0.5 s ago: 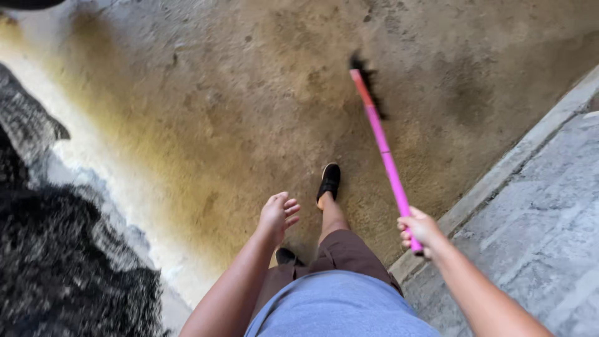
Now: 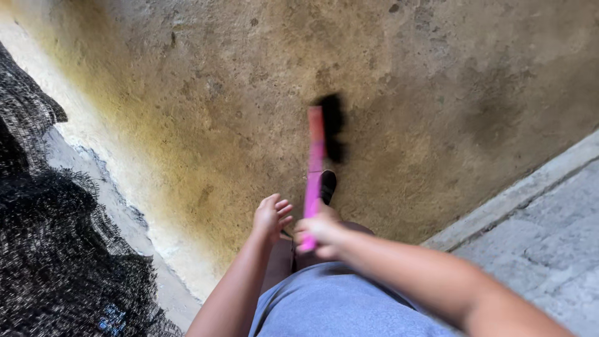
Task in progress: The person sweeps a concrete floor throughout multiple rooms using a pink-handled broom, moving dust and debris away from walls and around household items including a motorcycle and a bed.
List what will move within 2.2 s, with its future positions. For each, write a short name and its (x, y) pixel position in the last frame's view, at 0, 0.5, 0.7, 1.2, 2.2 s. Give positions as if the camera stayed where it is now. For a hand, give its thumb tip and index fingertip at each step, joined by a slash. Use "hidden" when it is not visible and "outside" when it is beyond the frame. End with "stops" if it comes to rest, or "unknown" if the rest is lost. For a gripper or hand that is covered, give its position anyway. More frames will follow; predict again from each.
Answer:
pink-handled broom: (316, 167) (322, 51) (372, 11) (77, 97) outside
left hand: (277, 196)/(281, 194) (264, 148)/(271, 149) (252, 128)/(259, 130) (151, 145)/(160, 146) outside/(187, 2)
right hand: (303, 223)/(306, 220) (382, 115)/(373, 109) (377, 72)/(378, 68) (129, 111)/(131, 112) outside

